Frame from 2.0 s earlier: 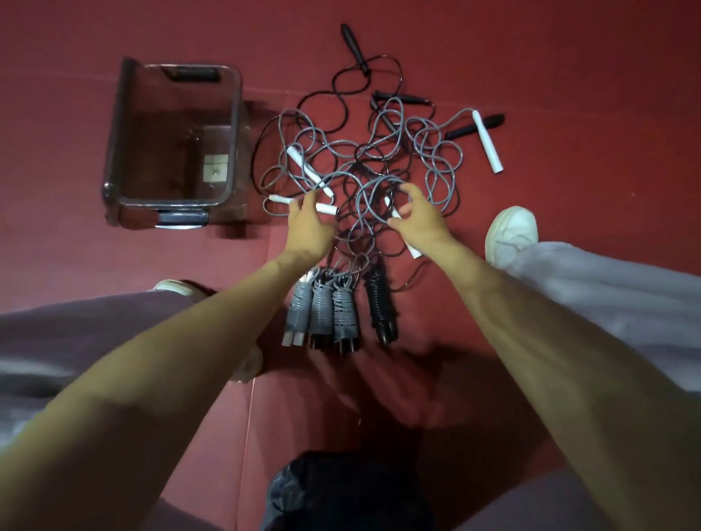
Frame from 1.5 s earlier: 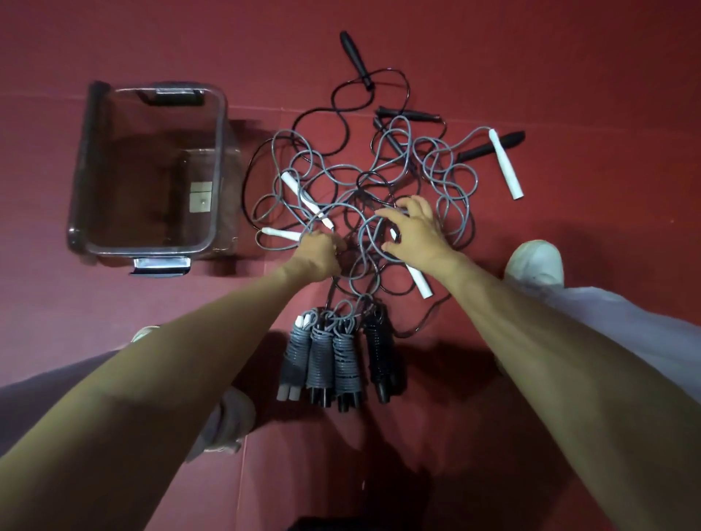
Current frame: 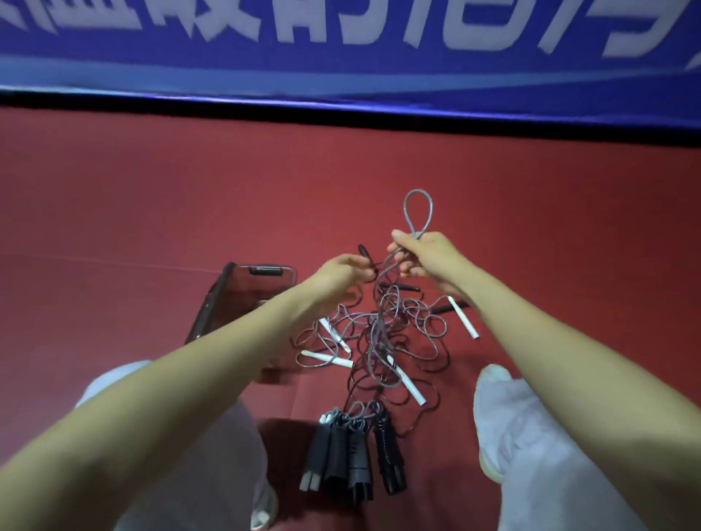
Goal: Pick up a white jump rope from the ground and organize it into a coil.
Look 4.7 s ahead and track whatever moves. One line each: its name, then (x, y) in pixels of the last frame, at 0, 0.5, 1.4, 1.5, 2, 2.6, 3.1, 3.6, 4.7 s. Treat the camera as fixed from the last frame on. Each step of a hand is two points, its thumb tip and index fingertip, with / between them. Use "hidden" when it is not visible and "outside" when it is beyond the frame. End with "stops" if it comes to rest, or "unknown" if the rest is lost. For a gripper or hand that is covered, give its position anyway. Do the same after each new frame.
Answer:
white-handled jump rope with gray cord: (386, 274) (377, 264) (366, 266) (362, 265) (371, 288) (375, 237) (366, 258) (368, 241) (369, 233)
left hand: (372, 276)/(376, 267) (356, 229)/(360, 234) (380, 221)/(387, 232) (370, 217)/(379, 226) (382, 259)/(380, 228) (372, 249)/(366, 201) (359, 198)/(367, 202) (350, 187)/(353, 181) (338, 177)/(344, 178)
right hand: (392, 235)/(390, 252) (409, 224)/(411, 217) (395, 255)/(378, 249) (385, 284)/(372, 281) (385, 245)/(389, 246) (401, 238)/(390, 235) (386, 267)/(384, 251) (371, 273)/(372, 267) (400, 226)/(404, 239)

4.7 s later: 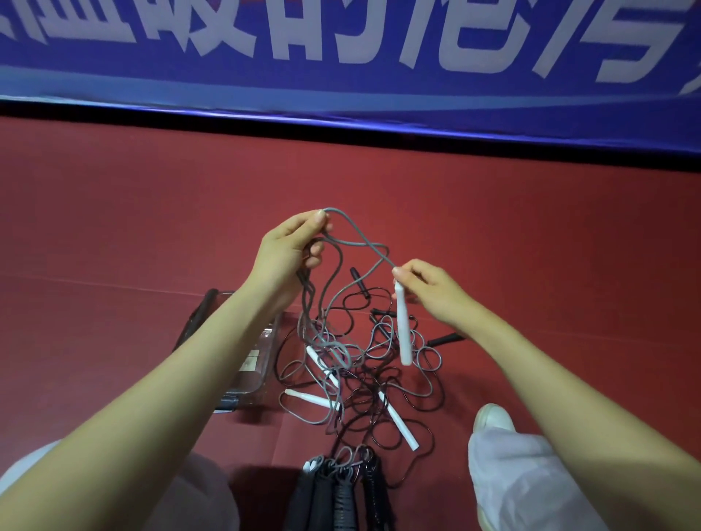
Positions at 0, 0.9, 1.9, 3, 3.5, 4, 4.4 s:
white-handled jump rope with gray cord: (356, 279) (404, 306) (374, 293) (389, 268) (385, 291) (388, 289) (406, 295)
left hand: (322, 216)/(329, 219) (355, 281)/(334, 248) (354, 276)/(348, 289) (365, 336)/(355, 339) (375, 264)/(369, 272) (379, 291)/(375, 299) (333, 338)/(337, 342)
right hand: (390, 269)/(395, 284) (384, 278)/(375, 261) (418, 288)/(408, 256) (417, 248)/(404, 252) (377, 278)/(377, 290) (378, 304)/(372, 287) (441, 260)/(436, 248)

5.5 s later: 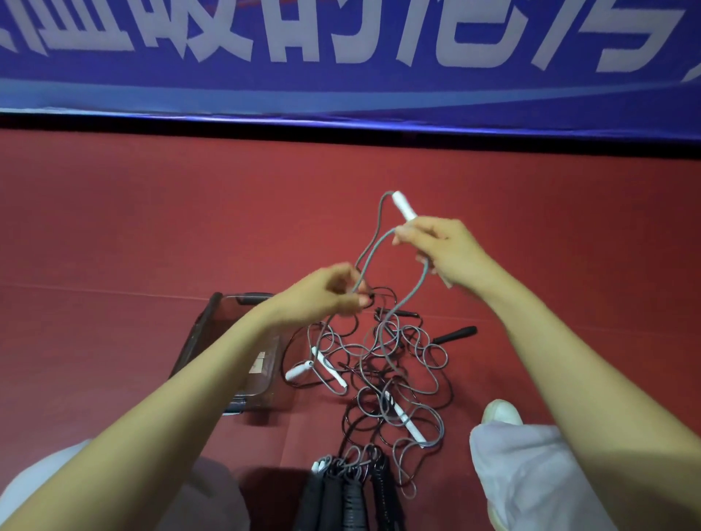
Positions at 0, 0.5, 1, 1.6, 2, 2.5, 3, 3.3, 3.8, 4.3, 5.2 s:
white-handled jump rope with gray cord: (378, 246) (383, 226) (387, 292) (378, 288) (380, 268) (382, 261) (419, 219) (433, 229) (418, 244) (422, 236) (373, 262)
left hand: (366, 300)/(362, 293) (346, 291)/(339, 280) (351, 254)/(354, 233) (330, 222)/(334, 215) (347, 220)/(338, 232) (344, 218)/(342, 228) (379, 253)/(383, 269) (405, 271)/(395, 281) (402, 271)/(392, 283) (406, 275)/(411, 287) (327, 220)/(332, 227)
right hand: (396, 230)/(394, 246) (426, 247)/(433, 221) (370, 265)/(362, 258) (366, 287)/(350, 263) (367, 300)/(366, 253) (370, 276)/(370, 260) (401, 234)/(410, 240) (435, 202)/(424, 218) (418, 213)/(399, 223) (395, 225)/(408, 226) (360, 290)/(366, 248)

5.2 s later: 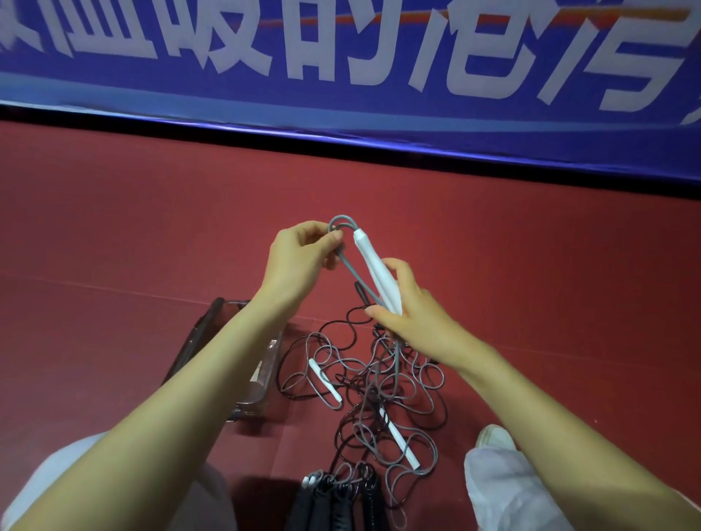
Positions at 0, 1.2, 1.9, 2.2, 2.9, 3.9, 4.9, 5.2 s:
white-handled jump rope with gray cord: (380, 279) (387, 279) (380, 271) (375, 277) (437, 228) (396, 305) (401, 258) (389, 260)
left hand: (339, 235)/(343, 243) (372, 258)/(384, 271) (371, 241)/(380, 249) (373, 250)/(368, 253) (405, 283)/(410, 327) (401, 314)/(392, 304) (400, 275)/(423, 307) (387, 282)/(380, 290)
right hand: (365, 306)/(374, 265) (383, 304)/(387, 278) (370, 295)/(378, 282) (362, 301)/(372, 282) (416, 243)/(419, 241) (415, 325)/(413, 276) (419, 284)/(425, 236) (397, 291)/(402, 258)

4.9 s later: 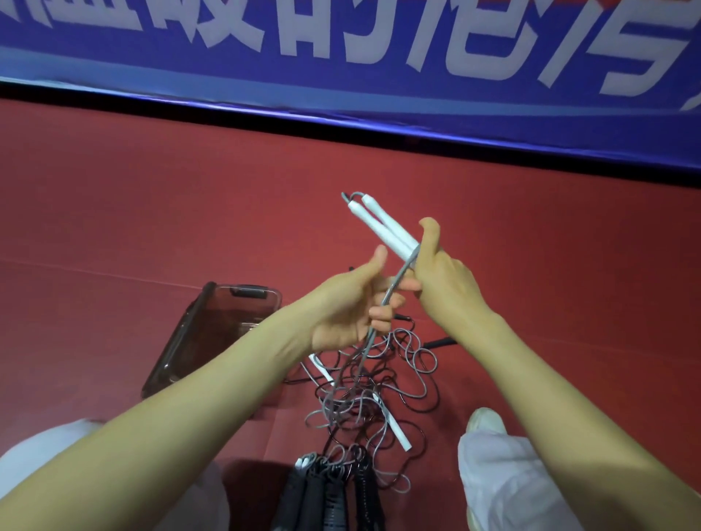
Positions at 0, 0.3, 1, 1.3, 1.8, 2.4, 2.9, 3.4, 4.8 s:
white-handled jump rope with gray cord: (396, 241) (385, 243) (371, 273) (344, 348) (391, 260) (405, 232) (393, 239) (365, 293) (390, 248)
left hand: (396, 259)/(419, 291) (382, 266)/(374, 274) (368, 301)/(367, 302) (365, 320)/(366, 314) (394, 285)/(380, 320) (377, 256)/(382, 277) (385, 272)/(375, 291) (359, 306)/(358, 307) (382, 271)/(368, 307)
right hand: (415, 268)/(422, 218) (393, 275)/(398, 241) (378, 264)/(367, 288) (355, 363)/(368, 351) (391, 275)/(411, 255) (399, 255)/(419, 244) (399, 226)/(397, 257) (374, 292)/(369, 293) (396, 235)/(392, 260)

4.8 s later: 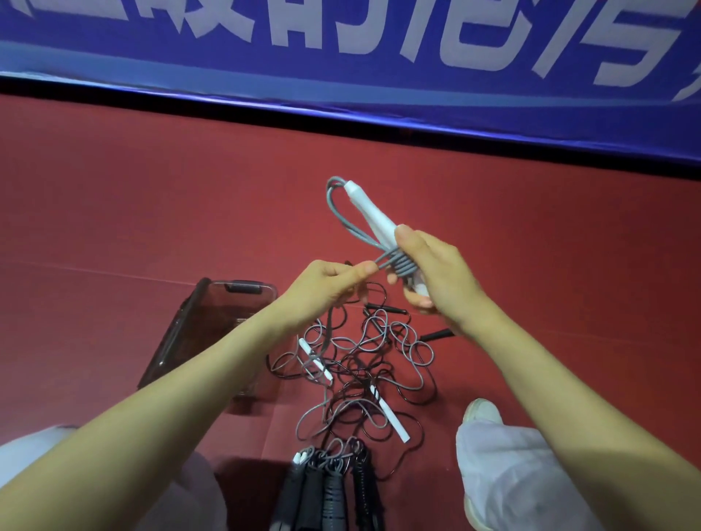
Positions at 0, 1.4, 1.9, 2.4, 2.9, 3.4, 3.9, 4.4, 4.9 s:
white-handled jump rope with gray cord: (387, 241) (404, 226) (393, 229) (381, 233) (419, 228) (364, 298) (397, 250) (392, 239) (374, 246)
left hand: (379, 264)/(365, 301) (371, 261)/(372, 263) (362, 244)/(366, 263) (385, 254)/(371, 305) (361, 275)/(355, 278) (335, 300)/(327, 294) (377, 293)/(373, 308) (368, 280)/(365, 277) (370, 268)/(377, 240)
right hand: (393, 228)/(388, 253) (396, 244)/(417, 214) (378, 246)/(401, 215) (388, 234)/(385, 212) (426, 210)/(403, 225) (369, 276)/(353, 323) (390, 262)/(402, 224) (386, 254)/(400, 213) (378, 239)/(378, 242)

